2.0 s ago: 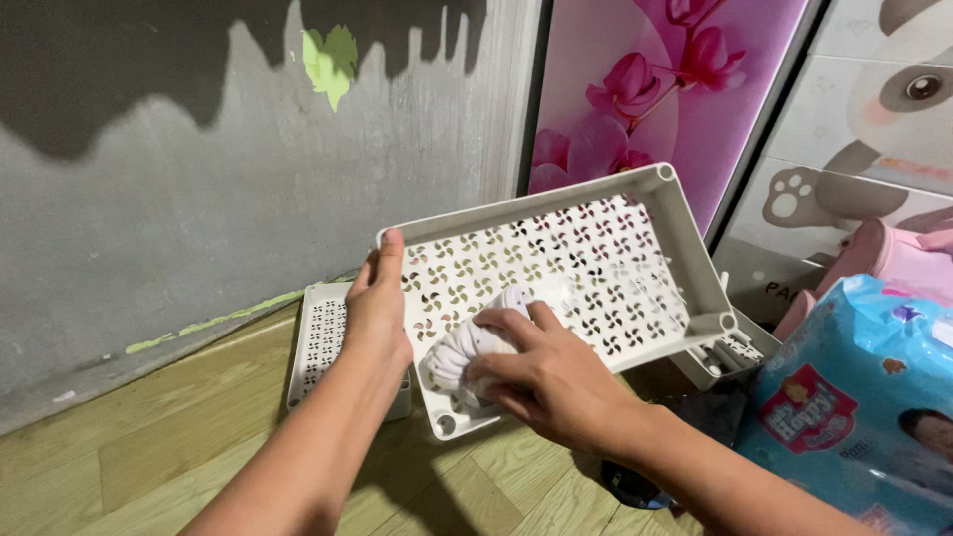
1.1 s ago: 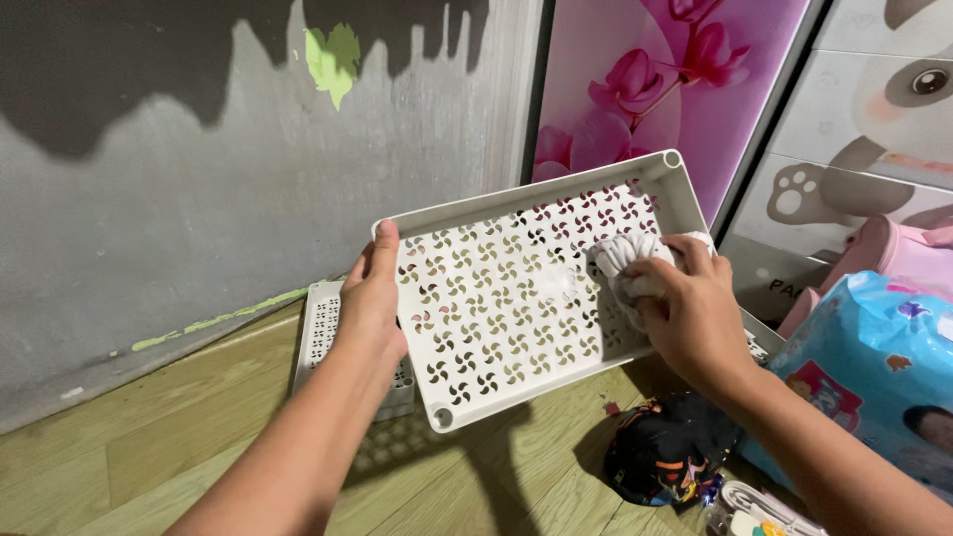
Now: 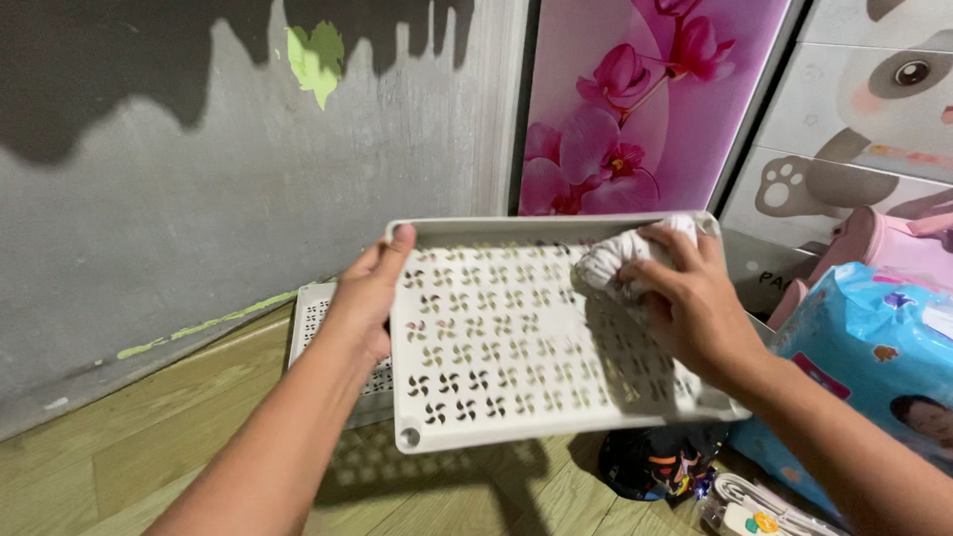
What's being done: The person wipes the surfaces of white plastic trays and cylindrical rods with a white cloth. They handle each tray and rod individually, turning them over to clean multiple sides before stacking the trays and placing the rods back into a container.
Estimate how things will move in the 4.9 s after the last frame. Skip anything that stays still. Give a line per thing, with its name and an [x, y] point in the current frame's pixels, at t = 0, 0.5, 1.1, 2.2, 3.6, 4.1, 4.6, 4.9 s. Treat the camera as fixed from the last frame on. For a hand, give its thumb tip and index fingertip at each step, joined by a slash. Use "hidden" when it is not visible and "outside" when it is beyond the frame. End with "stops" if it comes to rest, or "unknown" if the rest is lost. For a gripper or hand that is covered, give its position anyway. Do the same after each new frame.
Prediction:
white perforated plastic tray: [560, 331] [526, 298] [567, 319] [584, 310] [568, 291] [590, 303] [617, 345] [590, 316]
white cloth: [628, 261] [578, 301] [541, 315] [596, 277] [488, 354] [529, 256] [505, 314] [609, 244]
left hand: [407, 234]/[424, 251] [372, 230]/[391, 241] [409, 239]/[425, 248] [421, 238]/[437, 250] [416, 227]/[429, 239] [435, 232]/[445, 242] [463, 257]/[471, 267] [431, 235]/[448, 245]
right hand: [657, 298]/[625, 280] [598, 346]/[579, 322] [567, 374]/[542, 340] [598, 322]/[603, 254] [529, 393]/[470, 379] [538, 290]/[522, 250] [518, 357]/[500, 295] [603, 288]/[608, 230]

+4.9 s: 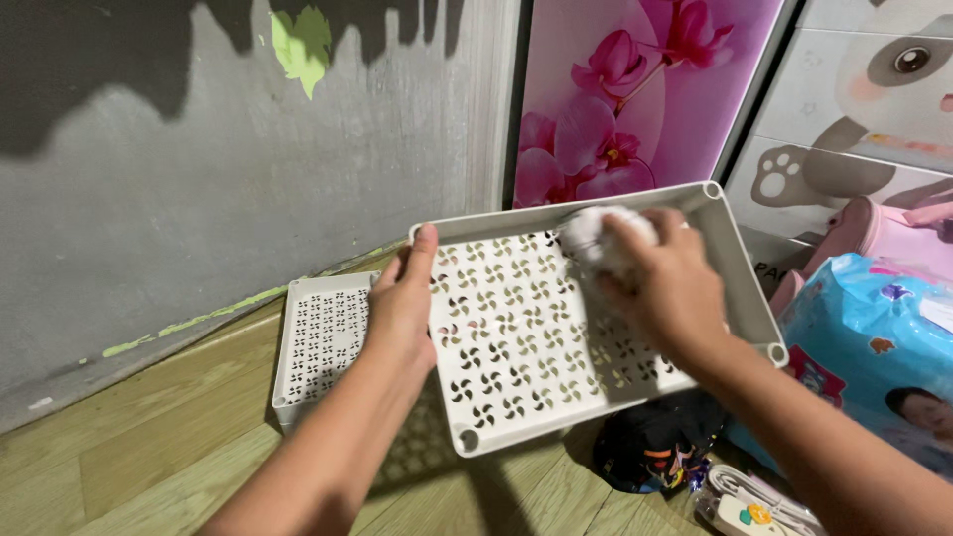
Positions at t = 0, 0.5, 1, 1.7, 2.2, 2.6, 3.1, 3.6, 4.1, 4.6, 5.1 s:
white perforated plastic tray: [588, 314] [591, 324] [605, 330] [603, 336] [543, 298] [546, 297] [595, 316] [523, 312] [524, 271] [531, 299] [533, 346]
white cloth: [608, 241] [538, 279] [528, 293] [510, 298] [606, 291] [513, 337] [568, 246] [593, 279] [601, 312] [606, 331] [634, 351]
left hand: [426, 232]/[443, 242] [430, 238]/[443, 246] [440, 245]/[456, 255] [442, 250]/[454, 262] [384, 233]/[400, 247] [389, 234]/[407, 245] [436, 227]/[449, 234] [404, 216]/[409, 225] [433, 212]/[429, 229] [448, 230]/[455, 251] [465, 257]/[455, 289]
right hand: [601, 286]/[607, 226] [549, 329]/[542, 260] [538, 336]/[528, 266] [538, 341]/[507, 290] [621, 328]/[613, 273] [548, 374]/[518, 322] [570, 291]/[567, 227] [605, 303]/[592, 262] [618, 338]/[578, 274] [606, 344]/[571, 296] [623, 339]/[600, 301]

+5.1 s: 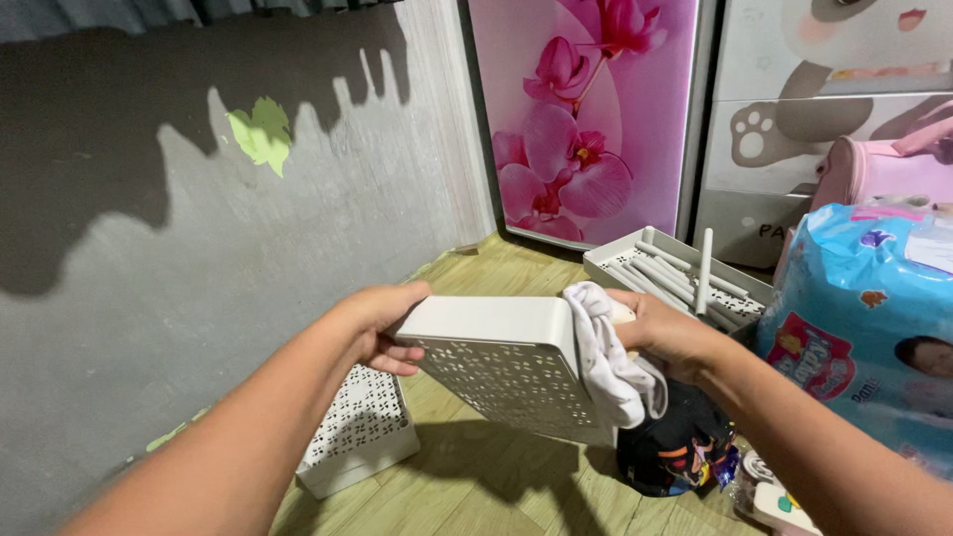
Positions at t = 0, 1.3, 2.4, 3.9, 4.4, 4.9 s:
white perforated plastic tray: [514, 369] [530, 423] stops
white cloth: [610, 354] [522, 314] [513, 327] [566, 306] [561, 307] [534, 321]
left hand: [432, 296]/[430, 329] [481, 400]/[480, 379] [491, 395]/[460, 329] [496, 390]/[468, 328] [500, 386]/[476, 322] [500, 387]/[443, 303]
right hand: [595, 345]/[569, 309] [532, 350]/[522, 287] [530, 360]/[501, 313] [566, 329]/[556, 297] [574, 329]/[543, 292] [552, 343]/[525, 309]

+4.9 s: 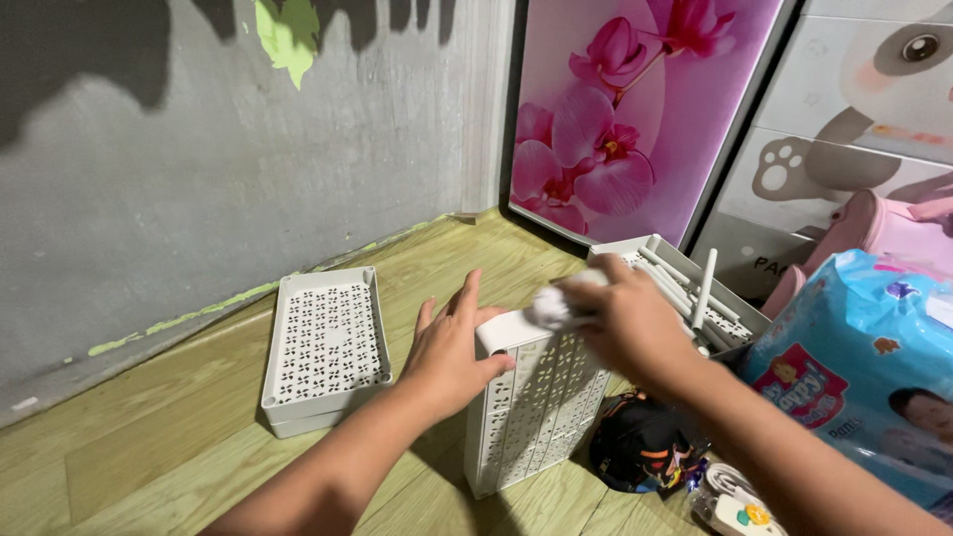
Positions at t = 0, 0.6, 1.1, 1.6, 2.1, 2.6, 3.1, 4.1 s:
white cloth: [563, 304] [557, 306] [511, 325] [546, 310] [613, 296] [564, 306] [517, 323] [520, 322]
right hand: [576, 329]/[557, 290] [569, 333]/[550, 292] [521, 359]/[502, 314] [558, 345]/[541, 298] [609, 316]/[601, 271] [566, 330]/[555, 295] [538, 349]/[511, 307] [538, 358]/[514, 311]

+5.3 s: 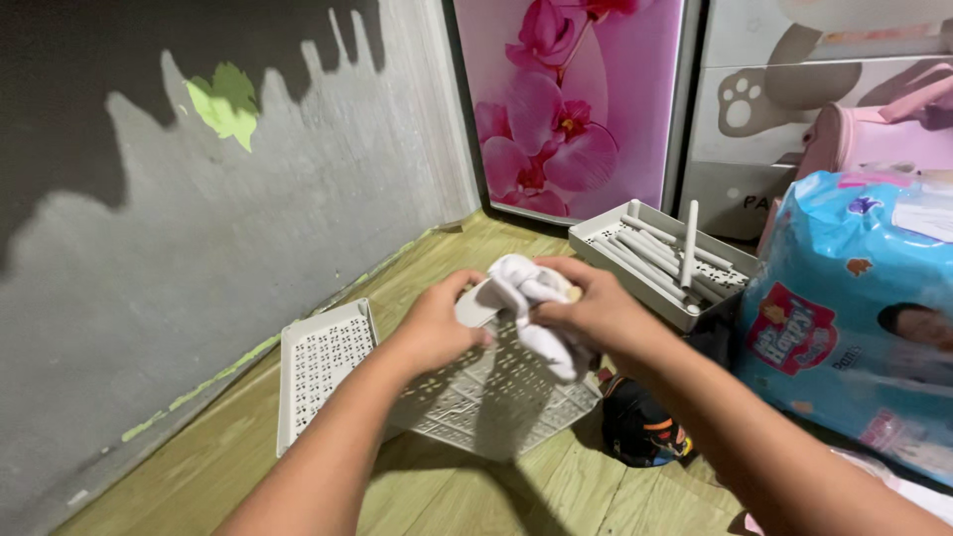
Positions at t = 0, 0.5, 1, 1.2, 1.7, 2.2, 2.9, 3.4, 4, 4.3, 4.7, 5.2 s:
white perforated plastic tray: [488, 380] [456, 399] [450, 399] [451, 394] [455, 397] [452, 396] [460, 397] [449, 400] stops
white cloth: [536, 307] [507, 351] [478, 323] [547, 372] [481, 329] [490, 331] [499, 329] [562, 389] [544, 383] [473, 342] [568, 395] [559, 390]
left hand: [491, 341]/[487, 289] [451, 360]/[428, 291] [460, 355]/[441, 276] [465, 356]/[437, 276] [463, 355]/[443, 278] [465, 352]/[444, 278] [475, 358]/[459, 277] [458, 365]/[437, 285] [448, 361]/[422, 283] [444, 368]/[425, 286] [455, 364]/[432, 286] [451, 363]/[428, 284]
right hand: [533, 316]/[525, 272] [513, 357]/[517, 320] [492, 334]/[488, 291] [547, 370]/[551, 337] [496, 351]/[496, 301] [504, 347]/[497, 299] [513, 347]/[509, 301] [564, 390]/[562, 356] [543, 379]/[540, 342] [495, 363]/[476, 315] [568, 395]/[557, 360] [555, 389]/[549, 349]

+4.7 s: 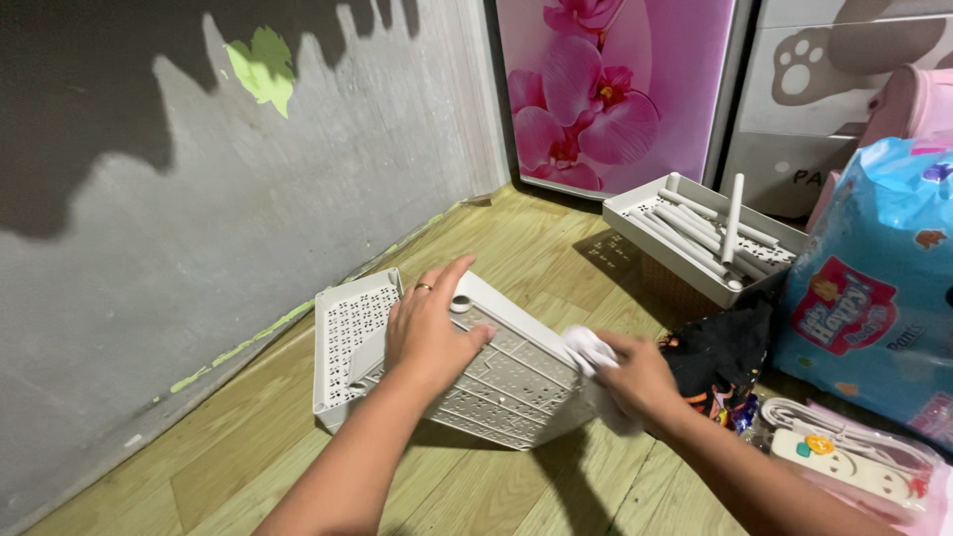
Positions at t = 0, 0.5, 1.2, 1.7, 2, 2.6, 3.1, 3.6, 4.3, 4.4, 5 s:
white perforated plastic tray: [482, 368] [478, 367] [487, 368] [489, 368] [479, 368] [478, 362] [477, 360] [477, 362] [485, 362] [479, 364] [458, 370]
white cloth: [599, 372] [590, 367] [507, 306] [527, 308] [520, 320] [546, 338] [559, 344] [563, 348] [557, 345] [531, 327] [655, 357]
left hand: [489, 335]/[468, 257] [485, 333]/[464, 255] [494, 344]/[465, 252] [498, 340]/[472, 259] [479, 340]/[459, 255] [474, 329]/[463, 277] [488, 324]/[463, 271] [485, 325]/[468, 272] [489, 326]/[481, 270] [486, 328]/[473, 264] [367, 317]/[367, 269]
right hand: [598, 372]/[587, 337] [586, 365]/[580, 326] [527, 319]/[497, 273] [533, 319]/[511, 274] [538, 337]/[514, 296] [558, 350]/[546, 307] [567, 352]/[565, 315] [565, 351]/[568, 310] [565, 360]/[570, 311] [550, 356]/[550, 302] [657, 355]/[640, 344]

